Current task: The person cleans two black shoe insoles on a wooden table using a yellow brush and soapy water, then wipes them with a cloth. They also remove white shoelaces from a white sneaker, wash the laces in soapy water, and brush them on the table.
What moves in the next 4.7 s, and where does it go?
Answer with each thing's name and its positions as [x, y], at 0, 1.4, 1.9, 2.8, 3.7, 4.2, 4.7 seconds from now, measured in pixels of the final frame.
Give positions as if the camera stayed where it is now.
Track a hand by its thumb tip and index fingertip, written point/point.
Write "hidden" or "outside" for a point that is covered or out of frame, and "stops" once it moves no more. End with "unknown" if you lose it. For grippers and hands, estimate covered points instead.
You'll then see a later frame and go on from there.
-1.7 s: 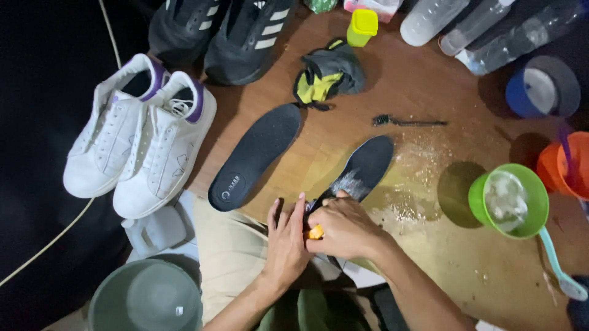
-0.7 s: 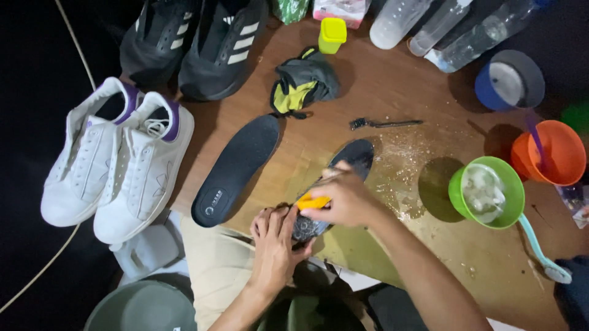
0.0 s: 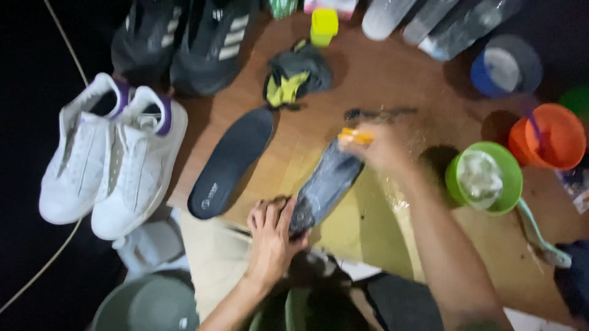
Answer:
black insole: [327, 186] [326, 177] [325, 176] [329, 177] [348, 187] [328, 181] [334, 174]
yellow scrub brush: [355, 137] [349, 164] [336, 184] [390, 193] [469, 241] stops
grey and yellow cloth: [296, 75] [296, 75] [296, 75] [296, 75] [329, 91] [336, 178] [308, 217]
left hand: [308, 227]/[294, 194] [310, 226]/[295, 195] [309, 226]/[293, 195] [308, 227]/[292, 194] [314, 115]/[313, 107] [316, 238]/[293, 193] [288, 235]/[279, 189]
right hand: [341, 143]/[354, 149] [344, 170]/[344, 162] [334, 186]/[344, 178] [384, 200]/[385, 208] [430, 258]/[458, 242] [340, 187]/[339, 164] [311, 227]/[307, 230]

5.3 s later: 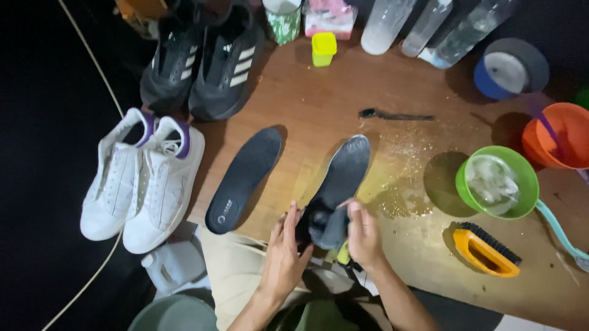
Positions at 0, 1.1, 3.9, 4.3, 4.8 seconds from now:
black insole: [338, 186] [287, 210] [267, 60] hidden hidden
grey and yellow cloth: [329, 228] [304, 162] hidden hidden hidden
left hand: [309, 246]/[292, 203] [272, 247]/[273, 271] [318, 130]/outside unknown
right hand: [356, 209]/[346, 221] [299, 148]/[301, 140] [353, 85]/outside unknown

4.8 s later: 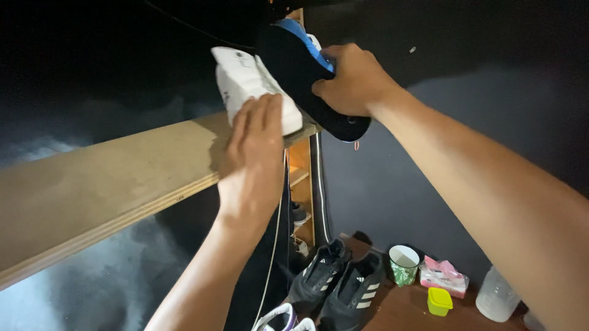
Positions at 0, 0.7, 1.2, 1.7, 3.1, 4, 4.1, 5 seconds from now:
black insole: [304, 83] [316, 101] hidden hidden hidden hidden hidden hidden
black insole: [311, 53] [306, 85] hidden hidden hidden hidden hidden hidden
white sneaker with black emblem: [253, 90] [256, 102] [268, 113] hidden hidden hidden hidden hidden
left hand: [265, 150]/[276, 101] [292, 133]/[306, 107] [305, 148]/[315, 116] unknown
right hand: [319, 84]/[321, 56] [348, 77]/[320, 66] [392, 194]/[392, 157] outside outside outside outside outside

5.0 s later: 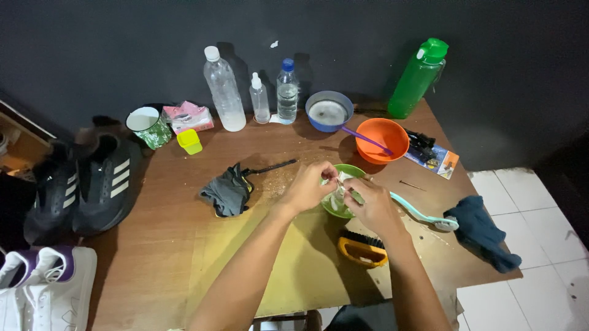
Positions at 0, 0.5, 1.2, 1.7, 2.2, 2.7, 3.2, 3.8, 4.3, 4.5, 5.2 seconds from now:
white shoelaces: [339, 189] [338, 183] [335, 175] [359, 168] [365, 150] [362, 162] [369, 147] [373, 137] [393, 114] [391, 114] [390, 121]
left hand: [337, 184]/[336, 180] [333, 173]/[334, 169] [327, 157]/[334, 154] [362, 151]/[361, 151] [367, 122]/[363, 127] [378, 124]/[371, 134] [375, 113]/[369, 125] [373, 86]/[381, 99] [372, 99]/[381, 112] [367, 105]/[379, 113] [400, 56]/[404, 70]
right hand: [346, 193]/[343, 190] [351, 185]/[348, 180] [349, 201]/[356, 198] [362, 171]/[356, 166] [353, 191]/[354, 196] [371, 146]/[373, 136] [356, 179]/[348, 187] [348, 190]/[349, 193] [363, 138]/[361, 139] [361, 138]/[364, 150] [339, 180]/[335, 190]

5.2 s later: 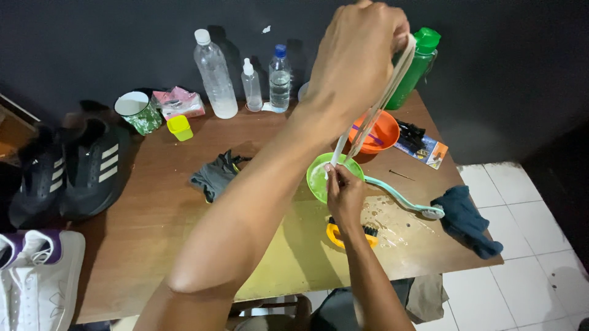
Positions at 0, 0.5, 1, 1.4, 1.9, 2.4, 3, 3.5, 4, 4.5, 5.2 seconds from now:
yellow scrub brush: [348, 234] [348, 234] [348, 234] [348, 234] [348, 234] [348, 234] [348, 234] [348, 234] [350, 234] [336, 171] [323, 158]
white shoelaces: [377, 106] [385, 103] [368, 114] [308, 140] [232, 203] [252, 239] stops
green bowl: [333, 178] [333, 178] [333, 178] [333, 178] [333, 178] [333, 178] [323, 162] [298, 136] stops
teal long-handled brush: [404, 200] [404, 200] [404, 200] [404, 200] [404, 200] [404, 200] [404, 200] [404, 200] [404, 200] [404, 200] [393, 195]
left hand: [386, 37]/[388, 51] [393, 32]/[402, 34] [380, 39]/[372, 44] [318, 89]/[313, 105] [191, 202]/[199, 194] [204, 244]/[207, 237] [203, 253]/[203, 238] stops
right hand: [328, 166]/[324, 176] [329, 172]/[326, 185] [317, 182]/[323, 191] [302, 161]/[330, 126] [266, 202]/[270, 216] [316, 215]/[325, 206] [328, 190]/[333, 187] [302, 158]/[305, 154] [335, 238]/[340, 233] [333, 183]/[330, 178] [394, 183]/[387, 200]

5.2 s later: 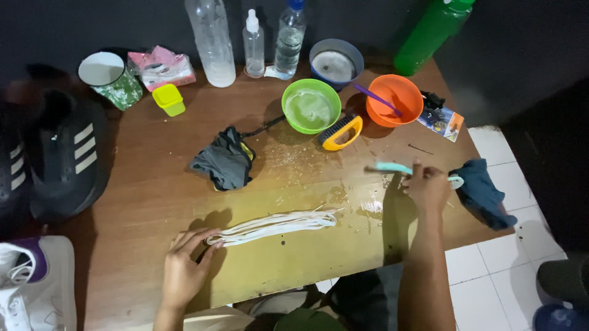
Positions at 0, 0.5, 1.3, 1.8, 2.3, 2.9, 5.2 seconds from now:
white shoelaces: [273, 226] [273, 228] [265, 230] [217, 216] [149, 248] [134, 264] [200, 244]
teal long-handled brush: [412, 172] [392, 185] [353, 115] stops
dark blue cloth: [483, 193] [483, 193] [483, 193] [482, 190] [388, 188] [291, 151] [473, 177]
left hand: [220, 246]/[218, 232] [215, 245]/[218, 232] [206, 248]/[207, 239] [189, 216]/[178, 215] [83, 257]/[67, 258] [91, 273]/[82, 279] [158, 259]/[164, 245]
right hand: [419, 161]/[409, 178] [396, 207]/[399, 193] [355, 125]/[353, 112] [460, 174]/[482, 168] [398, 189]/[394, 187] [256, 162]/[267, 135] [461, 167]/[467, 156]

